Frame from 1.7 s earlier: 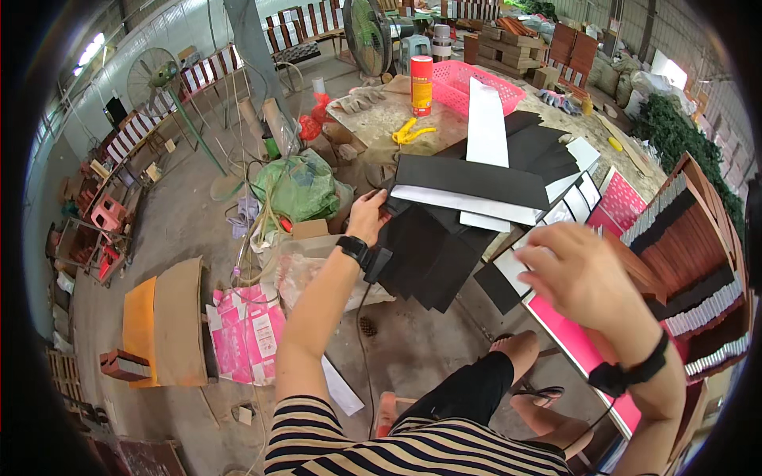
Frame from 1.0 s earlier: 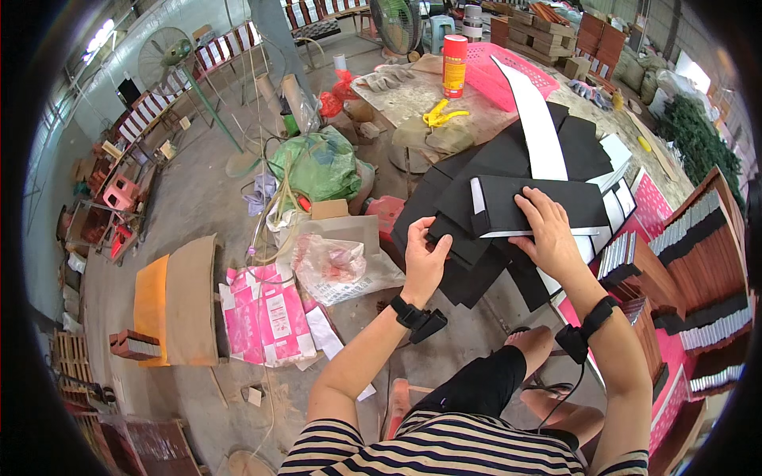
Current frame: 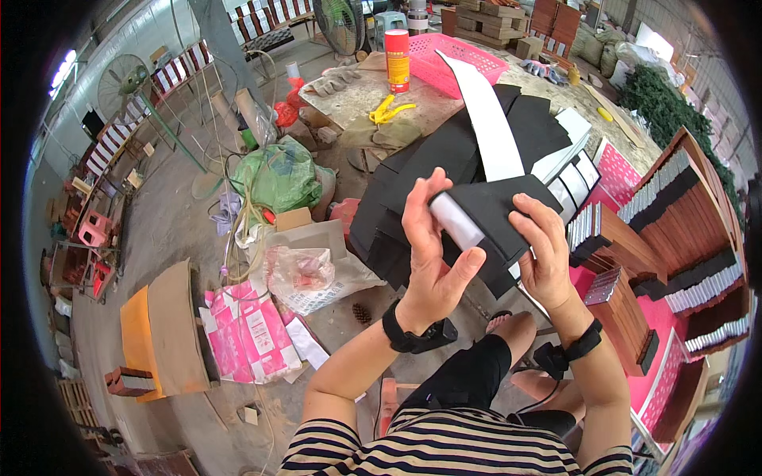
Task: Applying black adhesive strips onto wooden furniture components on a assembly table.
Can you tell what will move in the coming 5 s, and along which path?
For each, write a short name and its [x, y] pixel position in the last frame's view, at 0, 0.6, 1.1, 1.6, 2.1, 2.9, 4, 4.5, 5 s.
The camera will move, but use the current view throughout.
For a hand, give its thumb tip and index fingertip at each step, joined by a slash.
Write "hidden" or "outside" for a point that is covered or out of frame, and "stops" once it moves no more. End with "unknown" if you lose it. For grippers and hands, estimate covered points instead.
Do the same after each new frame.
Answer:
black adhesive sheet with white backing: [494, 217] [523, 260] [541, 254] [522, 274] [534, 281] [543, 282] [533, 256] [528, 232] [520, 235]
small black adhesive strip: hidden hidden hidden hidden hidden hidden [573, 331] [614, 318] [607, 316]
small black adhesive strip: hidden hidden hidden hidden hidden hidden [559, 341] [558, 279] [550, 295]
left hand: [480, 249]/[433, 178] [482, 326]/[467, 282] [507, 359]/[512, 296] [505, 276]/[525, 283] [497, 264]/[530, 275] [539, 342]/[550, 325] [546, 339]/[551, 325] [549, 279]/[548, 272] [536, 296]/[493, 244]
right hand: [516, 243]/[515, 210] [544, 293]/[555, 243] [564, 303]/[566, 270] [553, 344]/[568, 308] [556, 359]/[567, 340] [560, 359]/[583, 336] [581, 337]/[579, 324] [617, 328]/[624, 307] [616, 316]/[621, 308]

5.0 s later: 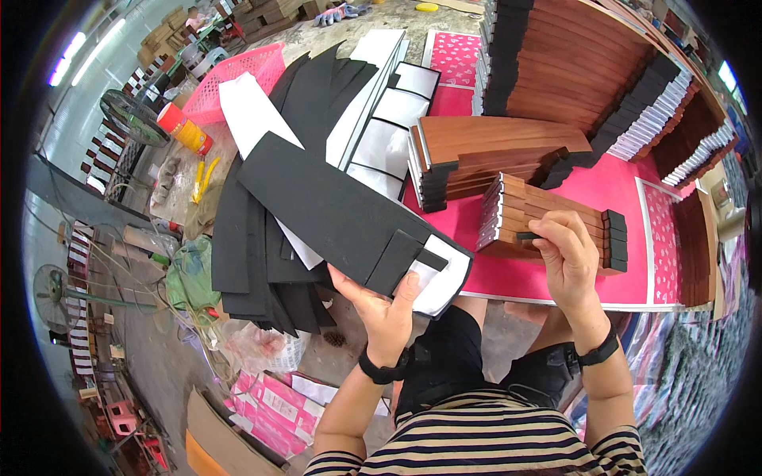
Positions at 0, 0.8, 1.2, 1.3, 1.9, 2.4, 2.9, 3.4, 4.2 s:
black adhesive sheet with white backing: [351, 224] [379, 238] [382, 237] [382, 237] [382, 238] [383, 238] [381, 239] [376, 242] [375, 246]
small black adhesive strip: [526, 237] [519, 238] [510, 242] stops
small black adhesive strip: [432, 259] [504, 271] [505, 274] [505, 274] [505, 275] [504, 275] [504, 276] [491, 280] [562, 228]
left hand: [411, 275]/[333, 251] [490, 266]/[478, 216] [493, 270]/[487, 230] [493, 271]/[487, 230] unknown
right hand: [536, 234]/[534, 225] [525, 250]/[532, 244] [519, 253]/[523, 245] [520, 253]/[524, 245] [520, 255]/[523, 247] [519, 255]/[521, 249] [517, 258]/[519, 245] [511, 298]/[514, 280] [555, 242]/[560, 221]

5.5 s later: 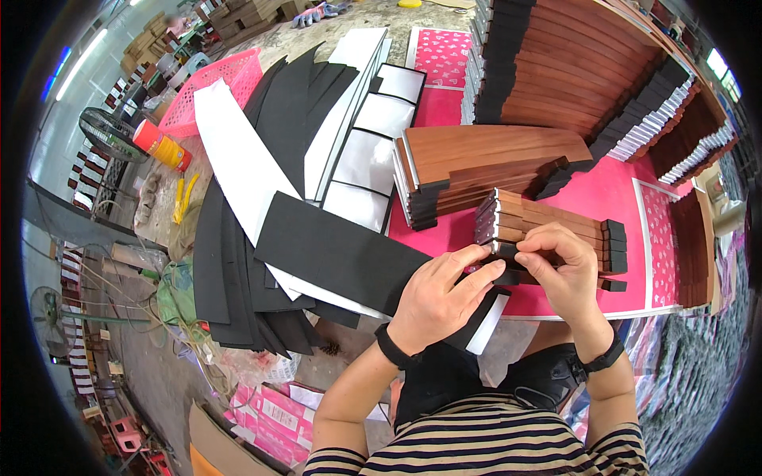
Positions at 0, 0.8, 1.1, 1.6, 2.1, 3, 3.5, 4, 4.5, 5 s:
black adhesive sheet with white backing: [371, 267] [371, 267] [371, 267] [371, 267] [371, 267] [367, 260] [362, 271] [367, 271] [374, 272] [354, 257]
small black adhesive strip: hidden hidden hidden hidden hidden hidden hidden [466, 316] [474, 307] [543, 257]
right hand: [517, 256]/[522, 244] [514, 262]/[521, 243] [512, 266]/[518, 248] [512, 266]/[518, 248] [518, 266]/[515, 243] [470, 320]/[491, 306] [460, 326]/[475, 309] [471, 317]/[463, 303] [481, 313]/[471, 303] [553, 269]/[546, 253]

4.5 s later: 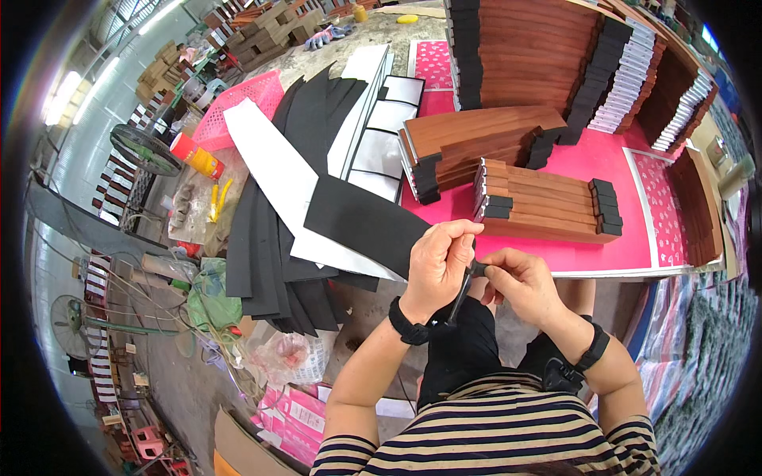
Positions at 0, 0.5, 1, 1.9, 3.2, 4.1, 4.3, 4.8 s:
black adhesive sheet with white backing: [387, 236] [371, 229] [377, 230] [377, 230] [377, 230] [377, 230] [377, 230] [370, 230]
small black adhesive strip: [479, 269] [531, 214] [523, 185] [494, 192] [490, 192] [491, 195] [491, 193] [496, 191]
left hand: [469, 234]/[475, 228] [449, 216]/[444, 202] [486, 251]/[484, 201] [489, 266]/[497, 218] [489, 265]/[499, 217] [484, 265]/[496, 218] [473, 245]/[480, 206] [455, 222]/[461, 205]
right hand: [485, 273]/[476, 267] [544, 226]/[535, 212] [535, 203]/[528, 182] [515, 207]/[511, 195] [512, 213]/[509, 203] [520, 219]/[509, 204] [529, 215]/[508, 200] [471, 273]/[473, 254]

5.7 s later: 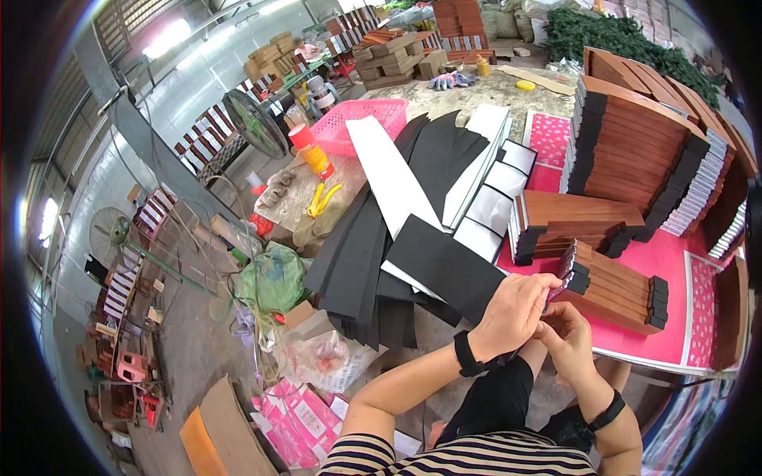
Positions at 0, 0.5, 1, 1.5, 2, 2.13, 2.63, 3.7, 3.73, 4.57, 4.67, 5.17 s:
black adhesive sheet with white backing: [458, 274] [464, 266] [470, 259] stops
small black adhesive strip: hidden [557, 317] [609, 268] [590, 267] [583, 268] stops
left hand: [543, 291]/[553, 280] [543, 292]/[551, 281] [548, 292]/[557, 261] [561, 319]/[574, 273] [560, 328]/[572, 281] [559, 328]/[573, 281] [558, 332]/[571, 286] stops
right hand: [535, 325]/[540, 317] [565, 318]/[558, 312] [614, 274]/[609, 262] [596, 277]/[596, 258] [588, 282]/[590, 265] stops

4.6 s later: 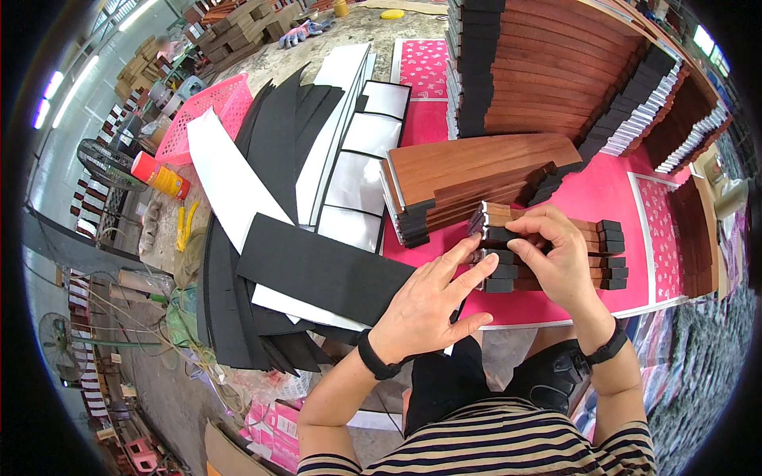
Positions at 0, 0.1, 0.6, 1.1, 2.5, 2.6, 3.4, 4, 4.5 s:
black adhesive sheet with white backing: [339, 277] [339, 277] [339, 277] [339, 277] [339, 277] [339, 277] [322, 302] [331, 289] [344, 272]
small black adhesive strip: hidden hidden hidden hidden hidden hidden hidden [486, 304] [529, 198]
right hand: [515, 244]/[512, 226] [514, 244]/[512, 227] [514, 245]/[511, 227] [516, 242]/[513, 225] [522, 243]/[512, 217] [528, 242]/[517, 210] [447, 325]/[447, 310] [475, 313]/[495, 302] [534, 207]/[532, 186]

